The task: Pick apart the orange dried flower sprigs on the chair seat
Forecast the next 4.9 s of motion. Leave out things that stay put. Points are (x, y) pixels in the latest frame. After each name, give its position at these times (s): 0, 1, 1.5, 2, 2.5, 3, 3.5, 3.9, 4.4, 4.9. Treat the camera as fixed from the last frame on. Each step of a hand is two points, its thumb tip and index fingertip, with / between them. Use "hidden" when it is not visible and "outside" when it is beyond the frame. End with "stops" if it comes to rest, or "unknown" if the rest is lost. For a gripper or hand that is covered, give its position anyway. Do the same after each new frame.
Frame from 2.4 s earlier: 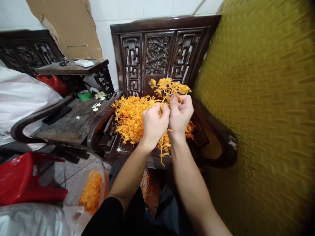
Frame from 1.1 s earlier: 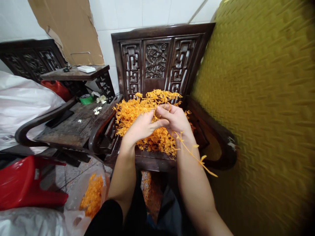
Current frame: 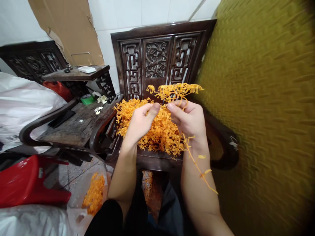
orange flower sprig: (174, 97) (160, 109) (163, 105) (165, 103) (171, 103) (174, 101) (170, 104) (165, 107) (188, 107) (178, 104)
left hand: (158, 102)/(158, 114) (162, 104)/(156, 101) (154, 100)/(151, 110) (150, 101)/(151, 110) (147, 105)/(148, 111) (142, 109)/(148, 109) (160, 120)/(159, 111) (153, 116)/(154, 113) (149, 110)/(151, 116) (151, 100)/(150, 108)
right hand: (167, 105)/(170, 108) (153, 124)/(163, 126) (161, 110)/(161, 114) (163, 103)/(168, 114) (156, 113)/(167, 102) (158, 108)/(171, 108) (155, 113)/(170, 113) (153, 115)/(166, 115) (165, 113)/(182, 116) (163, 115)/(173, 112)

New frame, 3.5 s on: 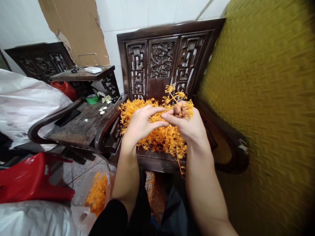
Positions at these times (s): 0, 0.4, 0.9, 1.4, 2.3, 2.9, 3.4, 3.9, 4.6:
orange flower sprig: (177, 105) (171, 107) (198, 109) (187, 105) (165, 109) (161, 108) (163, 105) (163, 107) (179, 106)
left hand: (167, 120)/(166, 112) (158, 116)/(159, 114) (154, 110)/(155, 117) (158, 101)/(156, 109) (159, 108)/(155, 104) (165, 113)/(161, 109) (168, 116)/(164, 106) (167, 113)/(163, 111) (164, 115)/(166, 111)
right hand: (162, 114)/(178, 114) (160, 116)/(173, 116) (172, 114)/(191, 118) (170, 116)/(181, 113) (160, 114)/(159, 111) (160, 119)/(155, 111) (163, 109)/(162, 109) (164, 110)/(162, 113) (185, 98)/(181, 107)

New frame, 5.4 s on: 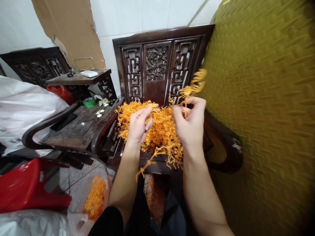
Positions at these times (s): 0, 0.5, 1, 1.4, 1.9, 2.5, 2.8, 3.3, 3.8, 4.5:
orange flower sprig: (186, 102) (167, 107) (166, 107) (166, 106) (164, 106) (171, 107) (171, 107) (158, 109) (161, 110) (169, 109)
left hand: (152, 105)/(158, 108) (152, 104)/(153, 113) (154, 107)/(155, 110) (155, 116)/(156, 104) (149, 119)/(155, 115) (142, 107)/(144, 114) (146, 105)/(145, 115) (157, 110)/(155, 115) (160, 119)/(162, 118) (148, 115)/(153, 112)
right hand: (173, 105)/(181, 103) (156, 110)/(159, 115) (157, 110)/(161, 117) (158, 110)/(161, 117) (158, 110)/(160, 116) (168, 108)/(169, 114) (165, 110)/(166, 110) (158, 115)/(155, 108) (157, 112)/(158, 114) (164, 109)/(166, 113)

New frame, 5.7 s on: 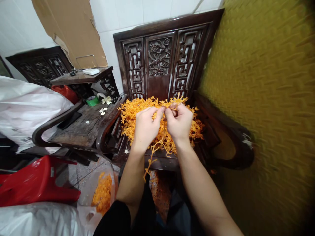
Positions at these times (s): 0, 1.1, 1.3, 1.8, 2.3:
orange flower sprig: (165, 110) (166, 119) (170, 131) (168, 132) (166, 132)
left hand: (168, 109)/(165, 120) (161, 105)/(158, 110) (131, 97)/(133, 107) (146, 103)/(143, 109) (153, 105)/(152, 103)
right hand: (168, 105)/(172, 112) (158, 116)/(167, 125) (163, 121)/(174, 130) (160, 119)/(163, 125) (156, 117)/(169, 129)

